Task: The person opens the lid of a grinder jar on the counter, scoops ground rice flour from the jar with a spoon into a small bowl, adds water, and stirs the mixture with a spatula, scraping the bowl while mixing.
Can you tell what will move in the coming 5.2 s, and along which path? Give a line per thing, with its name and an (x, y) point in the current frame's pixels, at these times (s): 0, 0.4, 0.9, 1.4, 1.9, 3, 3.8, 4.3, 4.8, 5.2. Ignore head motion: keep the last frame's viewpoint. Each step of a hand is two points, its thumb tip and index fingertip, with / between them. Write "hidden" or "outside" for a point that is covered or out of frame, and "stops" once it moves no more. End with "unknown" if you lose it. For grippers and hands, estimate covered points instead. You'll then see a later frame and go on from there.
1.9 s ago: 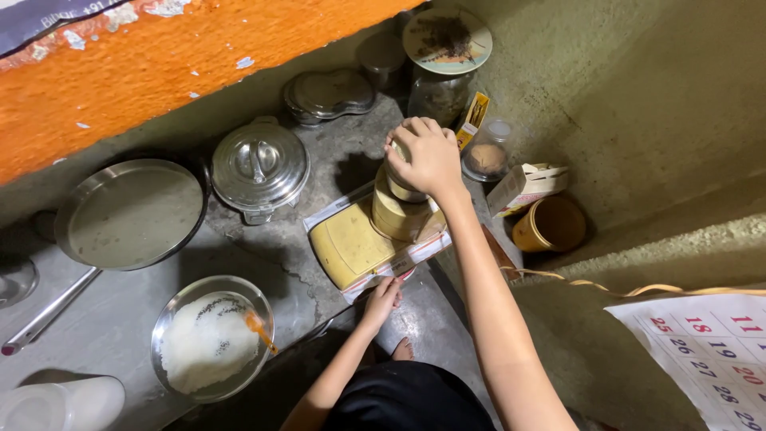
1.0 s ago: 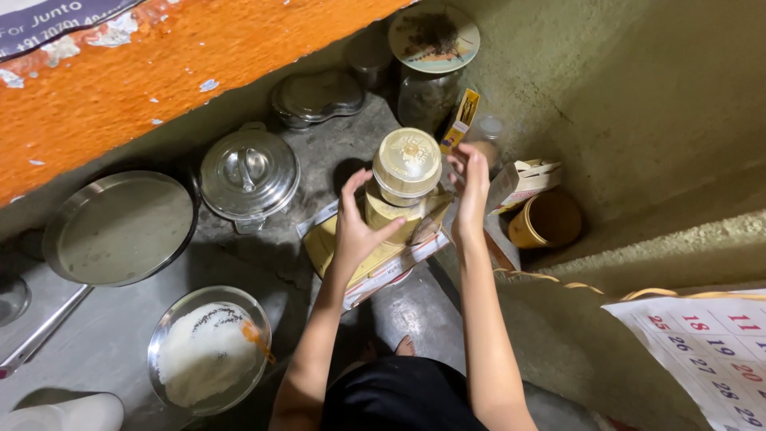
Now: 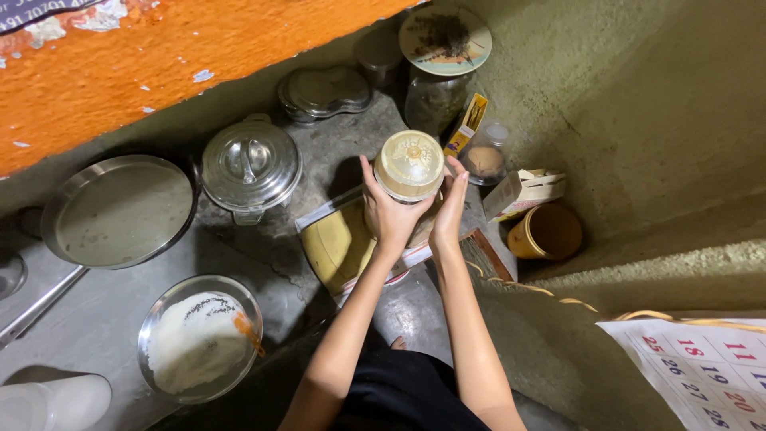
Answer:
steel grinder jar: (407, 184) (408, 189) (413, 190) (413, 235) (329, 296) outside outside outside outside outside
yellowed translucent domed grinder lid: (409, 164) (410, 171) (415, 173) (417, 228) (324, 294) outside outside outside outside outside
left hand: (433, 192)/(359, 156) (432, 196)/(359, 167) (442, 197)/(362, 171) (440, 255)/(354, 226) (369, 306)/(280, 302) outside (68, 422)/outside (67, 428)/outside (74, 430)/outside outside
right hand: (467, 173)/(449, 156) (466, 176)/(452, 159) (483, 174)/(458, 156) (477, 202)/(460, 192) (366, 247)/(355, 245) outside (40, 420)/(60, 385) (45, 416)/(65, 382) (51, 414)/(69, 381) outside/(70, 386)

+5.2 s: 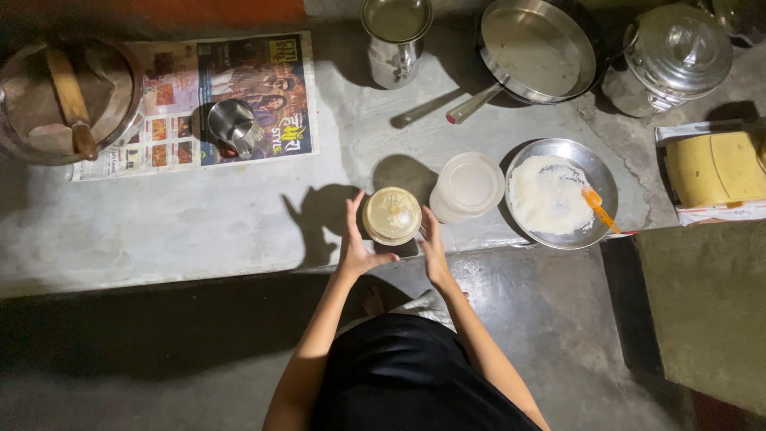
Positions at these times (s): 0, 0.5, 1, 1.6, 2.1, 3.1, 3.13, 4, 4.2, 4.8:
left hand: (399, 258)/(345, 197) (402, 243)/(397, 177) (404, 241)/(391, 176) (409, 234)/(405, 188) (410, 233)/(401, 185) (407, 241)/(367, 180) (406, 242)/(365, 181) (404, 243)/(364, 182) (401, 241)/(385, 177) (410, 225)/(384, 178)
right hand: (417, 243)/(425, 205) (381, 245)/(411, 195) (381, 243)/(408, 192) (382, 237)/(408, 192) (380, 234)/(407, 191) (395, 238)/(426, 195) (399, 240)/(428, 197) (405, 248)/(427, 209) (383, 246)/(413, 202) (377, 225)/(412, 191)

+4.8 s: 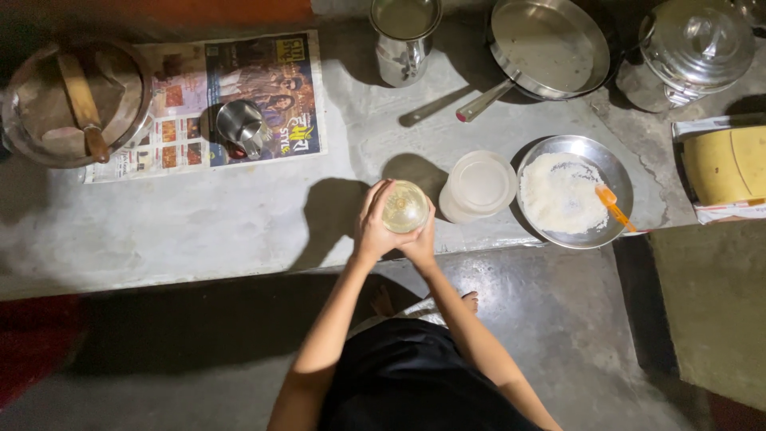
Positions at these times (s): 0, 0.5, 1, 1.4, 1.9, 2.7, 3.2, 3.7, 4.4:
yellowed translucent domed grinder lid: (402, 206) (384, 201) (347, 198) (331, 212) (383, 259) (528, 250) (558, 228) (559, 223) (555, 244)
left hand: (418, 228)/(391, 180) (397, 217)/(363, 180) (335, 208)/(327, 191) (317, 229)/(322, 209) (367, 286)/(370, 250) (486, 249)/(505, 238) (450, 199)/(414, 175) (488, 229)/(487, 212) (523, 282)/(519, 259)
right hand: (384, 227)/(419, 193) (378, 233)/(420, 194) (380, 239)/(423, 194) (402, 251)/(427, 210) (456, 268)/(453, 244) (528, 293)/(563, 225) (542, 258)/(586, 207) (542, 253)/(594, 204) (540, 272)/(588, 230)

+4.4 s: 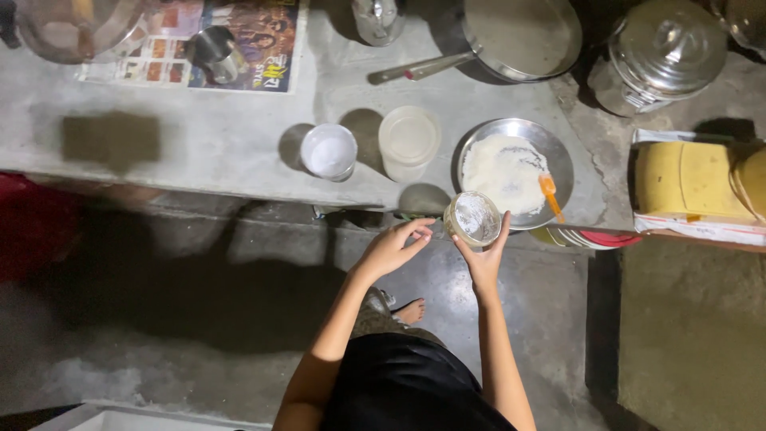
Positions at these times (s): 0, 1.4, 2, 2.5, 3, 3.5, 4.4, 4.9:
yellowed translucent domed grinder lid: (474, 219) (455, 194) (456, 195) (456, 192) (448, 193) (429, 197) (392, 159) (391, 156)
flat round white plastic lid: (409, 135) (409, 135) (409, 135) (397, 151) (327, 157) (332, 152) stops
left hand: (428, 240)/(432, 222) (286, 138)/(272, 120) (392, 179)/(395, 160) (382, 179)/(387, 175) (335, 191)/(337, 181) (416, 245)/(391, 177) (403, 191)/(354, 130) (404, 185)/(352, 131)
right hand: (453, 241)/(508, 212) (433, 216)/(492, 185) (430, 214)/(493, 186) (430, 213)/(492, 185) (424, 215)/(483, 183) (406, 223)/(463, 177) (440, 179)/(450, 162) (534, 212)/(543, 206)

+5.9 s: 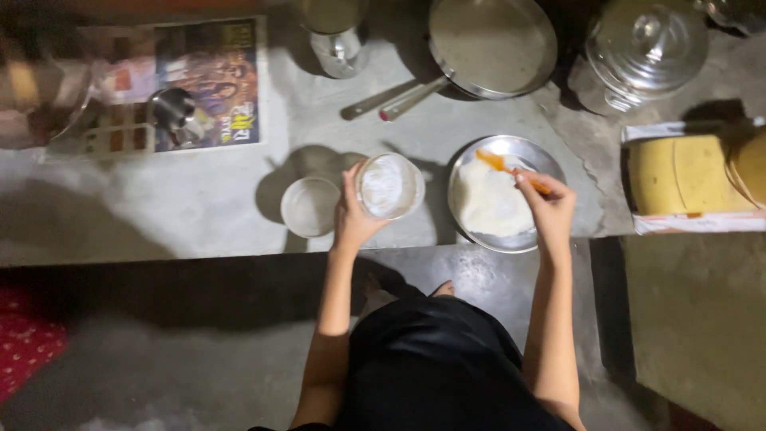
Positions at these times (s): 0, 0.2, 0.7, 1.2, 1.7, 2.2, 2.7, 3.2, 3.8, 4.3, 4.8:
yellowed translucent domed grinder lid: (387, 187) (391, 185) (386, 189) (385, 188) (383, 187) (381, 185) (383, 190) (377, 192) (380, 187) (378, 184) (376, 174)
small orange spatula: (509, 170) (429, 188) (398, 188) (401, 188) (401, 185) (397, 190) (402, 189) (408, 197) (412, 206) (406, 196) (399, 191)
left hand: (399, 210)/(341, 169) (401, 212)/(354, 162) (390, 213)/(365, 162) (387, 211)/(368, 165) (384, 209)/(367, 166) (384, 207)/(367, 167) (384, 210)/(368, 172) (372, 218)/(390, 169) (357, 196)/(401, 172) (358, 191)/(397, 170) (364, 186)/(390, 164)
right hand: (517, 178)/(515, 173) (443, 198)/(441, 189) (406, 200)/(401, 189) (413, 199)/(408, 188) (409, 198)/(403, 187) (409, 200)/(404, 189) (411, 199)/(404, 187) (416, 202)/(415, 194) (420, 212)/(413, 205) (414, 205)/(412, 197) (409, 197)/(405, 190)

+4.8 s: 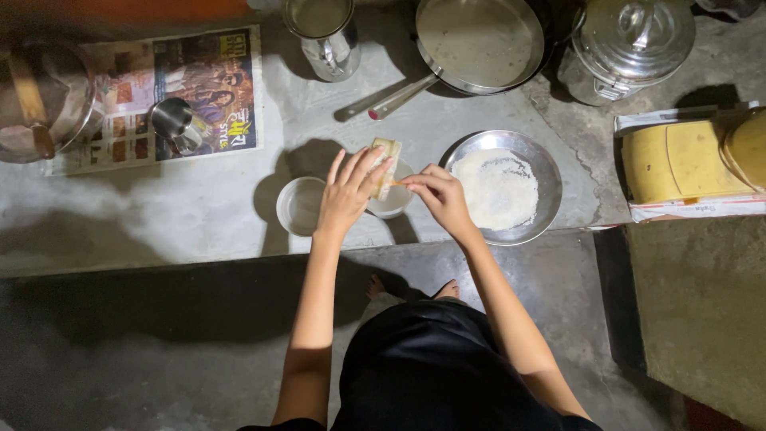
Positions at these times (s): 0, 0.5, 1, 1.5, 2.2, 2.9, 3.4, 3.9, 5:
yellowed translucent domed grinder lid: (376, 169) (378, 173) (380, 181) (368, 170) (266, 211) (276, 209) (269, 206) stops
tall white plastic container: (390, 190) (390, 190) (390, 190) (390, 190) (390, 190) (390, 190) (390, 190) (400, 178) (418, 201)
small orange spatula: (399, 183) (404, 187) (409, 191) (420, 178) (419, 183) (418, 180) (419, 179) (420, 186) (411, 199)
left hand: (365, 182)/(389, 158) (362, 184)/(395, 165) (366, 190)/(401, 167) (372, 202)/(353, 147) (300, 215)/(225, 227) (307, 216)/(246, 222) (321, 243)/(270, 235) (423, 210)/(362, 181) (425, 223)/(397, 188)
right hand: (409, 191)/(405, 184) (414, 195)/(398, 185) (415, 197)/(412, 192) (427, 188)/(426, 182) (423, 176)/(421, 174) (440, 175)/(428, 174) (434, 168)/(425, 170) (435, 178)/(430, 179) (421, 204)/(413, 196)

